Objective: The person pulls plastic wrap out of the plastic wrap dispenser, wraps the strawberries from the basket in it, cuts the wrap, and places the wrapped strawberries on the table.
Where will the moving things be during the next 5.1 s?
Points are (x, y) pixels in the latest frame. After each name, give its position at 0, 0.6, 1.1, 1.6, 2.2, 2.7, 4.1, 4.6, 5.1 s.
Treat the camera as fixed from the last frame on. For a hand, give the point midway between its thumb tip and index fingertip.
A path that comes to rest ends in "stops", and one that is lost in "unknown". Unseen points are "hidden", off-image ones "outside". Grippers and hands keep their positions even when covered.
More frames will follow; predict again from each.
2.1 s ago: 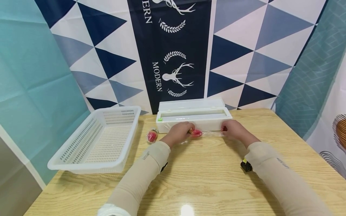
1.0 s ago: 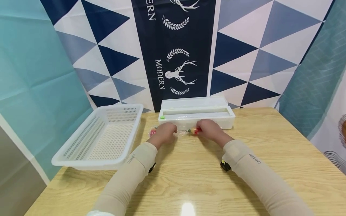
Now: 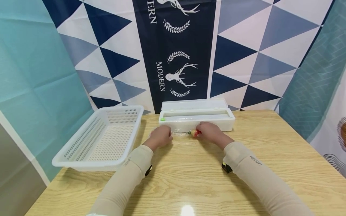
clear plastic wrap sheet: (184, 131) (184, 131) (183, 132) (184, 131) (184, 131) (180, 128) (176, 129) stops
left hand: (175, 138) (175, 137) (174, 135) (175, 134) (176, 133) (168, 120) stops
right hand: (204, 135) (205, 136) (205, 136) (205, 135) (204, 134) (198, 129) (167, 119) (169, 122) (170, 123)

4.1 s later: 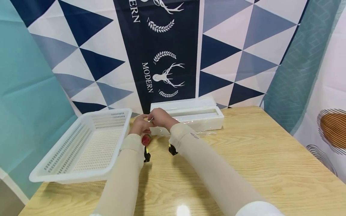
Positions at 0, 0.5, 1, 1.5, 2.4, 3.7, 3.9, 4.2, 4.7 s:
green sliding cutter tab: hidden hidden hidden (159, 121) (162, 121) (193, 118) (201, 117) (206, 117) (216, 115)
right hand: (157, 121) (159, 124) (159, 125) (167, 121) (169, 120) (199, 118) (207, 117) (212, 116) (224, 115)

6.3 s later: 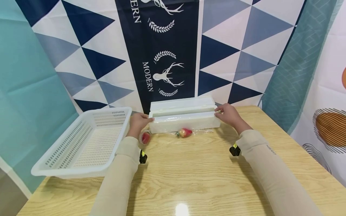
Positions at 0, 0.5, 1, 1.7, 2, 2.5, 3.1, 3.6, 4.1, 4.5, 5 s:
red strawberry with green leaves: (185, 133) (185, 133) (184, 133) (186, 136) (188, 142) (188, 149) (189, 151) (188, 146) (188, 146) (186, 142) (187, 141)
clear plastic wrap sheet: (183, 128) (183, 130) (182, 128) (183, 130) (185, 138) (185, 147) (186, 150) (187, 146) (187, 146) (184, 142) (185, 141)
left hand: (156, 118) (173, 133) (177, 133) (176, 137) (178, 143) (178, 151) (185, 152) (188, 143) (190, 148) (188, 144) (190, 140)
right hand: (221, 113) (205, 130) (200, 132) (203, 135) (206, 140) (207, 147) (198, 151) (196, 143) (197, 146) (195, 143) (197, 139)

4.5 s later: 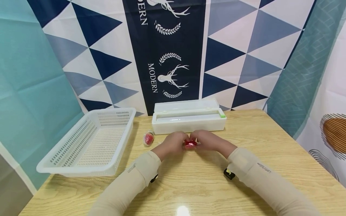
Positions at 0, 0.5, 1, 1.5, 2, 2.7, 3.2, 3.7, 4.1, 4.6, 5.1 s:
red strawberry with green leaves: (189, 144) (190, 143) (191, 142) (190, 142) (193, 142) (190, 135) (189, 130) (189, 131) (190, 133) stops
clear plastic wrap sheet: (189, 144) (190, 143) (191, 142) (192, 142) (196, 143) (192, 134) (191, 129) (190, 130) (190, 133) stops
left hand: (192, 146) (194, 142) (193, 144) (195, 142) (197, 144) (194, 137) (195, 132) (198, 132) (199, 134) (200, 135) (194, 135)
right hand: (198, 145) (200, 142) (200, 139) (202, 135) (205, 131) (202, 133) (202, 126) (199, 127) (198, 130) (196, 133) (200, 129)

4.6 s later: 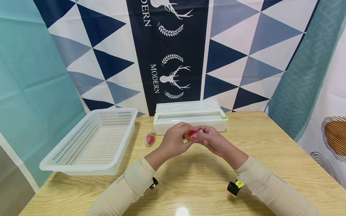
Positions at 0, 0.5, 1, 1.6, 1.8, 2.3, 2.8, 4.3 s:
left hand: (201, 136) (196, 136) (196, 137) (181, 129) (180, 129) (187, 130) (191, 132) (194, 142)
right hand: (198, 134) (201, 130) (200, 132) (204, 129) (204, 130) (205, 129) (202, 132) (201, 136)

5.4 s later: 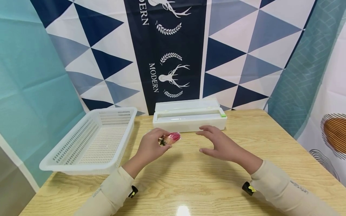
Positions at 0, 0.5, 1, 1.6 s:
red strawberry with green leaves: (170, 139) (158, 142) (147, 145) (146, 146)
clear plastic wrap sheet: (170, 139) (158, 142) (147, 145) (146, 146)
left hand: (176, 140) (163, 143) (150, 149) (148, 148)

